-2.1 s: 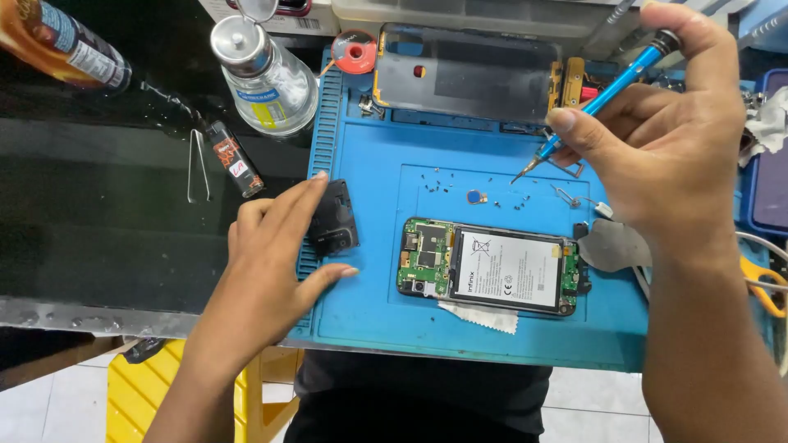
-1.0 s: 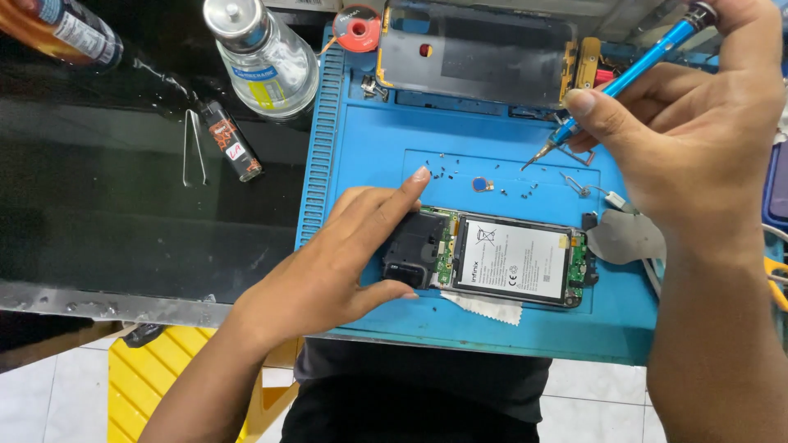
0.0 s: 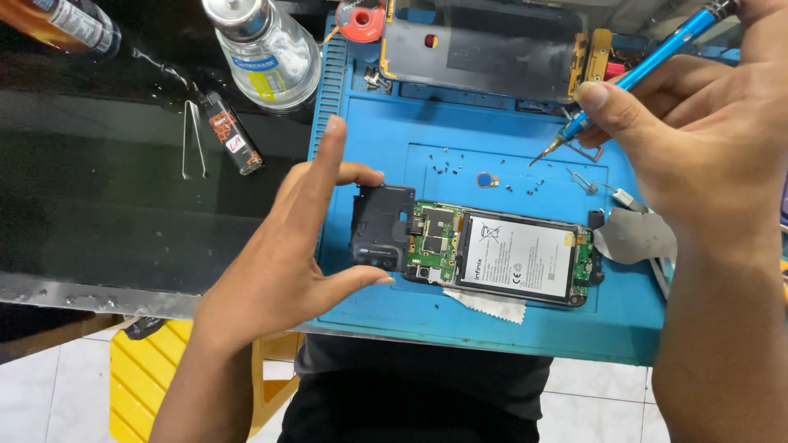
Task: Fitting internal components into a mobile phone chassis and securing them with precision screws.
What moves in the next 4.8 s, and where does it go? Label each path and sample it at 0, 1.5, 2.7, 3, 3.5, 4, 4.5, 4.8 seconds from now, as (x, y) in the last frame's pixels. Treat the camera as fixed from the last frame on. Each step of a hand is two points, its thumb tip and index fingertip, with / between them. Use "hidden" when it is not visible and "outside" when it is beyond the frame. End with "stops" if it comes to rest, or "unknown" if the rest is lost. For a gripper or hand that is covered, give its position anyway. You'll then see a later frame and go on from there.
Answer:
blue precision screwdriver: (634, 78) (619, 83) (552, 131) (497, 164) (453, 194) stops
black plastic motherboard cover: (382, 228) (427, 247) (424, 228) (356, 206) (344, 206) stops
left hand: (387, 275)/(335, 126) (437, 300)/(427, 170) (421, 275)/(462, 174) (374, 248)/(370, 169) (361, 286)/(399, 269) (357, 289)/(406, 274) (360, 289)/(412, 282) (365, 292)/(411, 281)
right hand: (583, 86)/outside (568, 94)/outside (507, 150)/(584, 44) (455, 206)/(518, 86) (428, 233)/(451, 124) (423, 237)/(448, 129) (416, 232)/(451, 127) (414, 231)/(448, 129)

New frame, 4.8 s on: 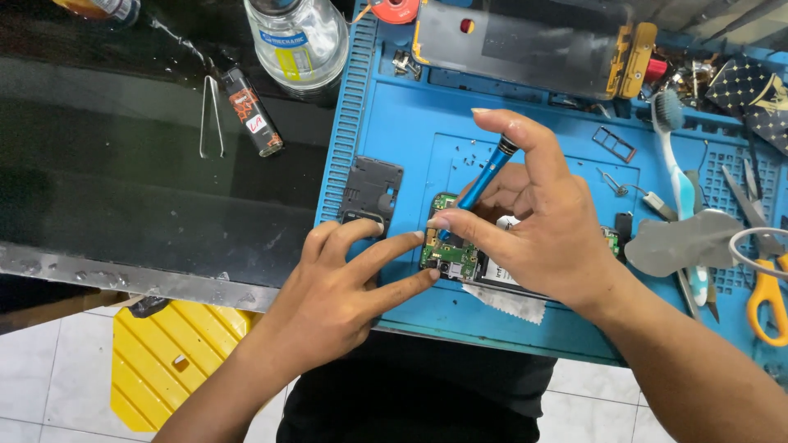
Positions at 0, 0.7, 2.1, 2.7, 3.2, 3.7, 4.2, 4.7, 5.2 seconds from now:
blue precision screwdriver: (478, 190) (472, 204) (435, 250) (439, 249) (434, 252) (431, 252) (510, 180) (678, 110) (693, 86)
left hand: (381, 283)/(431, 275) (374, 287)/(432, 273) (374, 283)/(431, 274) (370, 282)/(434, 273) (372, 281)/(429, 275) (370, 282)/(428, 275) (364, 280)/(421, 273) (447, 282)/(459, 241) (447, 268)/(449, 236)
right hand: (438, 224)/(483, 118) (440, 241)/(475, 157) (411, 268)/(417, 240) (415, 264)/(424, 232) (416, 266)/(420, 238) (414, 270)/(411, 235) (468, 215)/(535, 118) (614, 107)/(618, 102) (634, 90)/outside

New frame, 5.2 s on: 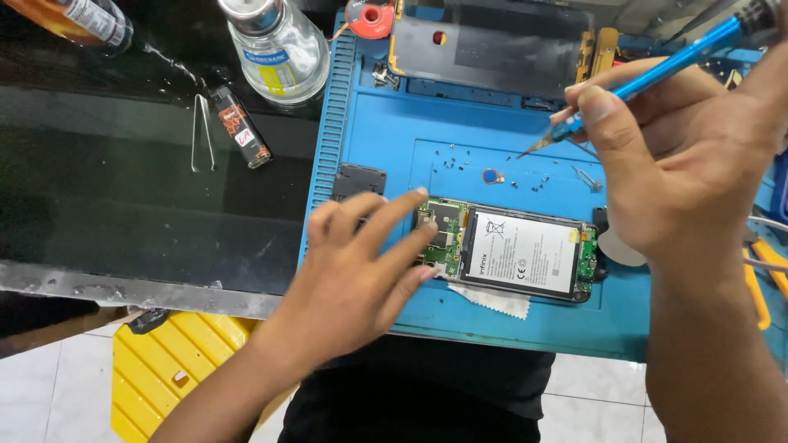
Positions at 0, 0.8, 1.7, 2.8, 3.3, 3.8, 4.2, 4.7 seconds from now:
blue precision screwdriver: (640, 84) (700, 79) (574, 304) (574, 311) (578, 298) (580, 205) (622, 139) (672, 95)
black plastic motherboard cover: (359, 185) (358, 204) (366, 202) (375, 155) (375, 155) (375, 155) (375, 155) (393, 165)
opened phone chassis with white battery: (507, 250) (507, 250) (507, 250) (497, 241) (497, 233) stops
left hand: (430, 267)/(431, 236) (359, 246)/(356, 149) (369, 242)/(372, 163) (426, 275)/(429, 213) (425, 274)/(438, 190) (424, 290)/(439, 194) (358, 254)/(367, 157) (402, 166)/(387, 146)
right hand: (591, 90)/outside (686, 54)/(653, 74) (606, 309)/(591, 260) (578, 308)/(584, 253) (589, 317)/(583, 245) (558, 236)/(562, 208) (592, 164)/(584, 160) (654, 98)/(602, 90)

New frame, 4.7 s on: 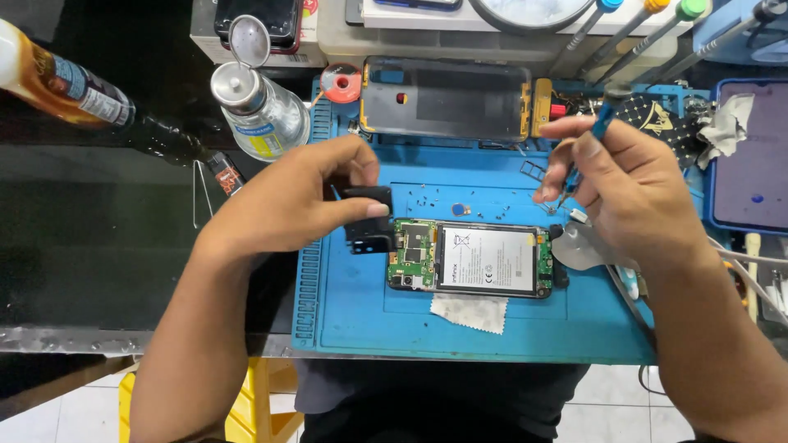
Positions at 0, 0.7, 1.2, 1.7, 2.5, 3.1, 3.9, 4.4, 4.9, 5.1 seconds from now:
blue precision screwdriver: (596, 135) (574, 138) (570, 136) (539, 175) (549, 165) (550, 165) (542, 176) stops
black plastic motherboard cover: (368, 219) (423, 234) (449, 174) (437, 243) (414, 251) (430, 224) (402, 257) (406, 254) stops
left hand: (381, 209)/(366, 193) (426, 210)/(443, 172) (426, 197)/(412, 175) (443, 233)/(442, 216) (411, 249)/(402, 225) (416, 229)/(447, 174) (414, 245)/(427, 230) (418, 237)/(432, 222) (411, 277)/(419, 227) (405, 289)/(424, 224)
right hand: (581, 139)/(542, 133) (551, 155)/(524, 147) (555, 146)/(526, 137) (502, 203)/(492, 186) (512, 189)/(501, 175) (514, 188)/(504, 176) (507, 199)/(497, 183) stops

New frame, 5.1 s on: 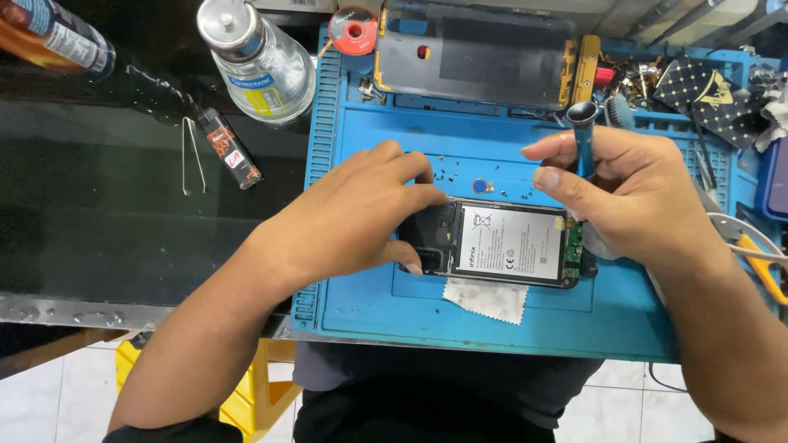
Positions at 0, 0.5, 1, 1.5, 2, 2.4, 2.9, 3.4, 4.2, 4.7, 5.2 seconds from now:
blue precision screwdriver: (584, 151) (575, 153) (567, 170) (571, 172) (575, 172) (541, 214) (566, 207) (567, 193) (533, 200) (582, 187) (577, 204)
black plastic motherboard cover: (430, 235) (428, 239) (429, 241) (431, 240) (444, 248) (472, 269) (476, 254) (480, 236) (471, 237) (459, 222) (456, 244)
opened phone chassis with white battery: (491, 241) (491, 241) (491, 241) (491, 240) (503, 246) (524, 265) (526, 260) (530, 251) (524, 255) (530, 241) (520, 248)
left hand: (415, 273)/(440, 203) (413, 272)/(438, 206) (406, 281)/(445, 203) (402, 282)/(432, 211) (417, 280)/(465, 198) (431, 295)/(481, 238) (487, 234)/(484, 242) (468, 265)/(477, 218) (482, 276)/(494, 208) (482, 254)/(482, 194) (478, 225)/(468, 210)
right hand: (540, 177)/(529, 159) (534, 180)/(523, 161) (527, 196)/(518, 174) (531, 196)/(523, 171) (538, 195)/(530, 174) (503, 242)/(497, 223) (515, 241)/(512, 228) (515, 222)/(521, 216) (496, 226)/(513, 227) (546, 213)/(555, 227) (537, 232)/(542, 229)

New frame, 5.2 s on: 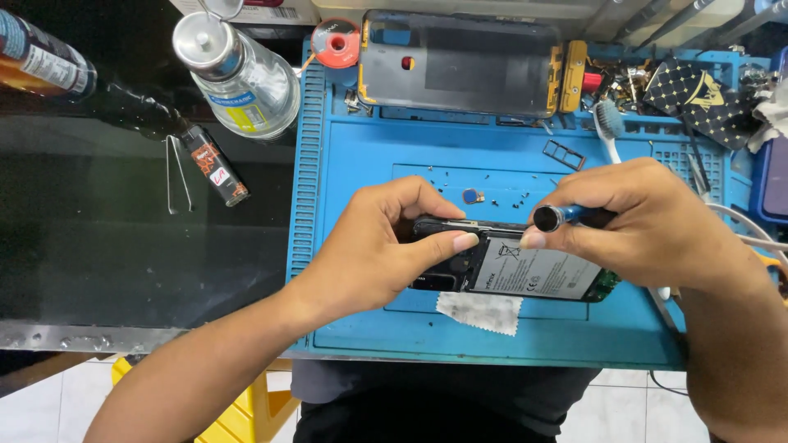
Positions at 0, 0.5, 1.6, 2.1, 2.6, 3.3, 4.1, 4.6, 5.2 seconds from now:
blue precision screwdriver: (570, 215) (588, 205) (586, 186) (519, 225) (564, 172) (654, 108) (632, 97) (587, 132) (575, 139)
black plastic motherboard cover: (447, 260) (447, 252) (452, 229) (440, 268) (440, 267) (442, 270) (436, 271) stops
opened phone chassis with white battery: (513, 261) (517, 256) (523, 247) (497, 277) stops
left hand: (469, 241)/(458, 225) (470, 231)/(472, 209) (460, 274)/(457, 160) (438, 311)/(430, 247) (436, 308)/(433, 243) (416, 297)/(429, 252) (416, 304)/(441, 247) stops
right hand: (530, 245)/(536, 241) (543, 232)/(541, 226) (546, 217)/(561, 231) (499, 253)/(508, 258) (539, 191)/(532, 186) (614, 117)/(598, 80) (577, 133)/(643, 20) (549, 171)/(617, 53) (542, 179)/(595, 77)

